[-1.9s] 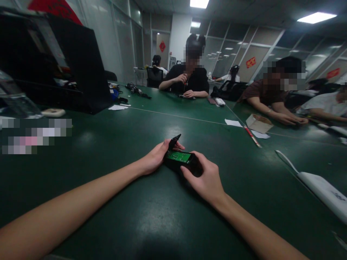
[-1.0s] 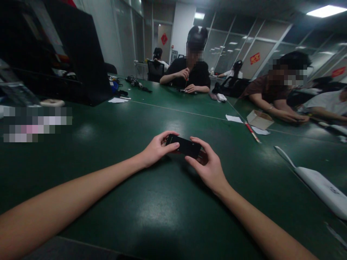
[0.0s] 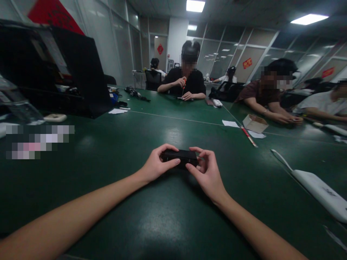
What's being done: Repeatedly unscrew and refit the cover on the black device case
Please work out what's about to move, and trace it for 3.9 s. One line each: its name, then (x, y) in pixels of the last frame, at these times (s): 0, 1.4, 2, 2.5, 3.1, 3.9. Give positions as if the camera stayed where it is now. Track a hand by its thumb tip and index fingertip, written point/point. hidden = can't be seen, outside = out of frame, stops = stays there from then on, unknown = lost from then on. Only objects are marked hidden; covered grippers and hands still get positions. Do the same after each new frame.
left hand: (180, 161)/(178, 152) (181, 161)/(180, 147) (182, 160)/(180, 147) (178, 152)/(180, 147) (170, 144)/(177, 153) (180, 156)/(179, 149)
right hand: (189, 164)/(198, 157) (192, 160)/(195, 162) (192, 159)/(196, 158) (190, 159)/(189, 152) (186, 159)/(182, 155) (183, 165)/(177, 159)

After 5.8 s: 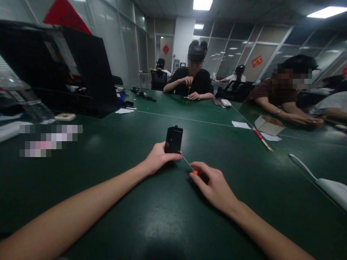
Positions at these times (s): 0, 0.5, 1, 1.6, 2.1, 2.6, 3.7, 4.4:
black case cover: (175, 142) (175, 141) (177, 142) (179, 144) (180, 144) (180, 144) (180, 145) (183, 147)
orange and black screwdriver: (196, 173) (198, 171) (200, 174) (200, 174) (196, 172) (204, 176) (199, 178) (196, 170)
right hand: (192, 173)/(189, 167) (193, 173)/(187, 163) (190, 172)/(185, 168) (196, 168)/(187, 161) (195, 175)/(186, 163) (196, 167)/(190, 165) (191, 172)/(186, 164) (197, 175)/(188, 166)

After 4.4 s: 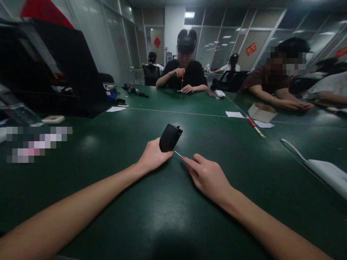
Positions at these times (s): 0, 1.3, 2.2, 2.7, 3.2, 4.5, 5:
black device case with green circuit board: (168, 138) (168, 138) (167, 140) (169, 142) (174, 155) (172, 161) (173, 162)
black case cover: (175, 140) (175, 140) (173, 142) (175, 144) (175, 149) (172, 159) (174, 160)
orange and black screwdriver: (188, 162) (188, 159) (188, 162) (193, 160) (199, 157) (206, 157) (194, 165)
left hand: (173, 151)/(169, 147) (173, 144)/(171, 141) (170, 146)/(168, 134) (173, 148)/(170, 137) (172, 145)/(180, 148) (181, 168)/(176, 157) (182, 170)/(178, 157)
right hand: (189, 167)/(181, 158) (187, 157)/(181, 151) (186, 162)/(179, 155) (199, 165)/(184, 155) (184, 159)/(185, 158) (204, 159)/(204, 156) (193, 167)/(195, 165)

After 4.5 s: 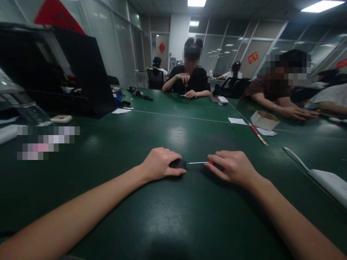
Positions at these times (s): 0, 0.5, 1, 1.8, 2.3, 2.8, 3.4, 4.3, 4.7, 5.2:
black device case with green circuit board: (177, 165) (178, 167) (179, 168) (182, 172) (181, 169) (193, 154) (193, 168) (192, 161) (188, 161) (185, 166)
black case cover: (177, 163) (178, 164) (179, 165) (181, 160) (156, 136) (156, 135) (181, 161) (193, 155) (189, 158) (186, 163)
orange and black screwdriver: (210, 162) (199, 170) (199, 164) (200, 161) (193, 153) stops
left hand: (185, 173)/(180, 162) (187, 174)/(183, 162) (187, 175)/(184, 163) (183, 165)/(180, 156) (152, 128)/(163, 135) (149, 128)/(166, 132) (179, 152)/(186, 156) (182, 151)/(186, 147) (183, 155)/(182, 143) (187, 158)/(185, 145)
right hand: (208, 165)/(208, 161) (198, 172)/(199, 170) (196, 168)/(195, 162) (200, 164)/(195, 157) (181, 183)/(188, 159) (200, 162)/(199, 151) (192, 176)/(190, 162) (198, 166)/(203, 148) (197, 161)/(191, 151) (191, 168)/(187, 156)

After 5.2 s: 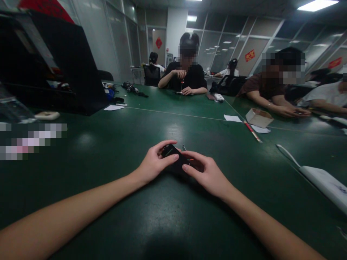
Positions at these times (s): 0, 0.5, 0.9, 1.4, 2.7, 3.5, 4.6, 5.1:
black device case with green circuit board: (177, 164) (177, 163) (176, 163) (175, 152) (159, 142) (164, 135) (160, 135) (163, 138)
black case cover: (178, 160) (179, 160) (178, 160) (180, 150) (159, 140) (166, 134) (164, 135) (170, 140)
left hand: (179, 155)/(177, 142) (170, 144)/(179, 142) (169, 142)/(178, 141) (184, 163)/(184, 151) (167, 147)/(168, 141) (171, 146)/(173, 139) (167, 147)/(166, 142) (169, 150)/(168, 140)
right hand: (183, 166)/(179, 153) (183, 166)/(186, 157) (183, 166)/(186, 157) (185, 156)/(191, 161) (190, 165)/(185, 159) (189, 158)/(184, 158) (189, 163)/(184, 157) (190, 157)/(180, 159)

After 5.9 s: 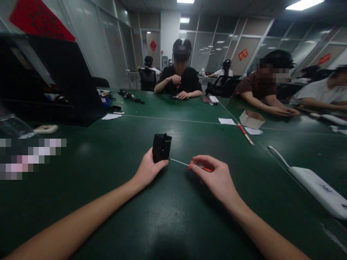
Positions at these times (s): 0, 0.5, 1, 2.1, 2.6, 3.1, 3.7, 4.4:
black device case with green circuit board: (158, 149) (160, 152) (158, 151) (161, 152) (162, 151) (164, 153) (165, 154) (167, 155)
black case cover: (165, 149) (167, 152) (165, 150) (168, 152) (168, 151) (170, 153) (172, 155) (174, 157)
orange and black screwdriver: (191, 167) (193, 166) (189, 162) (194, 164) (191, 161) (193, 158) (192, 161) (194, 160)
left hand: (168, 161)/(164, 155) (170, 162)/(166, 158) (169, 161)/(166, 158) (171, 163)/(167, 159) (171, 163)/(167, 160) (174, 163)/(170, 162) stops
right hand: (191, 164)/(191, 160) (201, 163)/(203, 155) (199, 170)/(197, 159) (202, 164)/(203, 153) (202, 167)/(201, 157) (203, 167)/(206, 161) (204, 169)/(202, 161) (205, 170)/(207, 158)

